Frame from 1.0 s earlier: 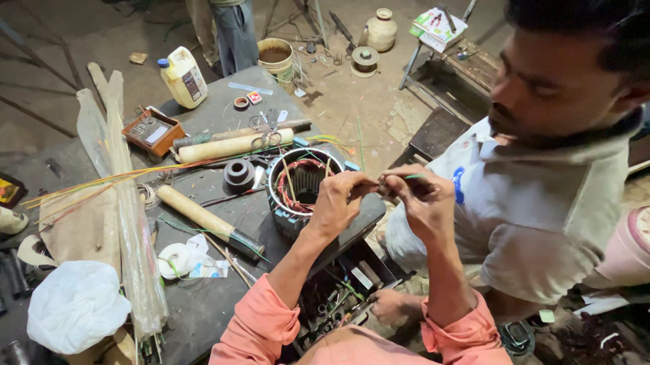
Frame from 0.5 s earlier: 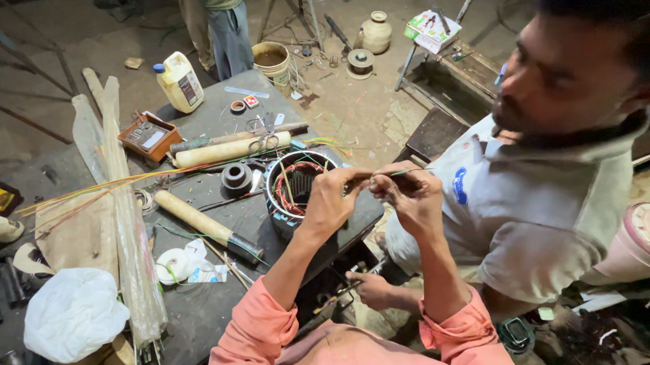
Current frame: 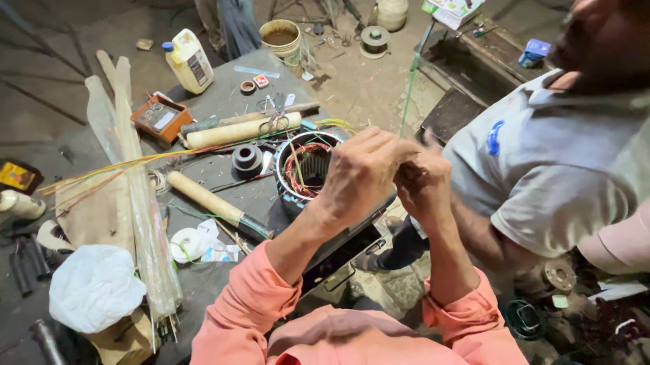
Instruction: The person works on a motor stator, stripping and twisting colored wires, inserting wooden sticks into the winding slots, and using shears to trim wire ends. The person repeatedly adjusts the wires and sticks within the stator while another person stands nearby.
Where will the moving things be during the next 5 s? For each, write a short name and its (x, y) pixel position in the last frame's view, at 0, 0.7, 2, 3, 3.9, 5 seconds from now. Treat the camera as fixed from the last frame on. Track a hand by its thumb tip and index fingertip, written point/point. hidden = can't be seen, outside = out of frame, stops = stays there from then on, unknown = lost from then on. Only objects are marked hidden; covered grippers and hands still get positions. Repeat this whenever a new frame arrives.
thin green wire: (408, 99) (405, 40) (333, 35) hidden (375, 162) (376, 161)
steel pipe: (47, 343) (47, 343) (47, 343) (47, 343) (47, 343) (36, 292)
left hand: (402, 156)/(412, 148) (452, 70)/(458, 61) (395, 68)/(394, 47) (313, 172)/(316, 144) (318, 156)/(324, 143) (44, 291)/(24, 321)
right hand: (396, 165)/(396, 160) (411, 122)/(408, 118) (407, 123)/(407, 108) (348, 167)/(346, 144) (383, 163)/(381, 154) (385, 162)/(378, 152)

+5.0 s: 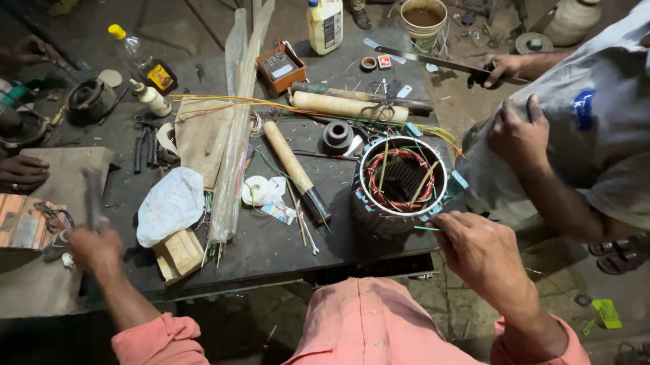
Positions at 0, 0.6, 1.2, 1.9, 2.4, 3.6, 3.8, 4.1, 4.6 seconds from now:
thin green wire: (428, 228) (415, 247) (403, 241) (413, 252) (563, 198) (564, 132) (555, 180) (578, 163) (610, 157)
steel pipe: (93, 208) (422, 93) (485, 26) (485, 26) hidden hidden hidden hidden hidden
left hand: (108, 201)/(89, 216) (407, 118)/(404, 119) (430, 113)/(439, 99) (367, 224)/(383, 220) (429, 195)/(434, 187) (485, 161)/(478, 164) (478, 152)/(472, 156) (489, 164)/(484, 163) (419, 232)/(409, 222)
right hand: (437, 234)/(435, 219) (428, 253)/(431, 248) (415, 245)/(424, 245) (440, 259)/(438, 249) (524, 194)/(535, 186) (505, 141)/(527, 142) (509, 161)/(533, 162) (516, 152)/(542, 153) (548, 150)/(576, 147)

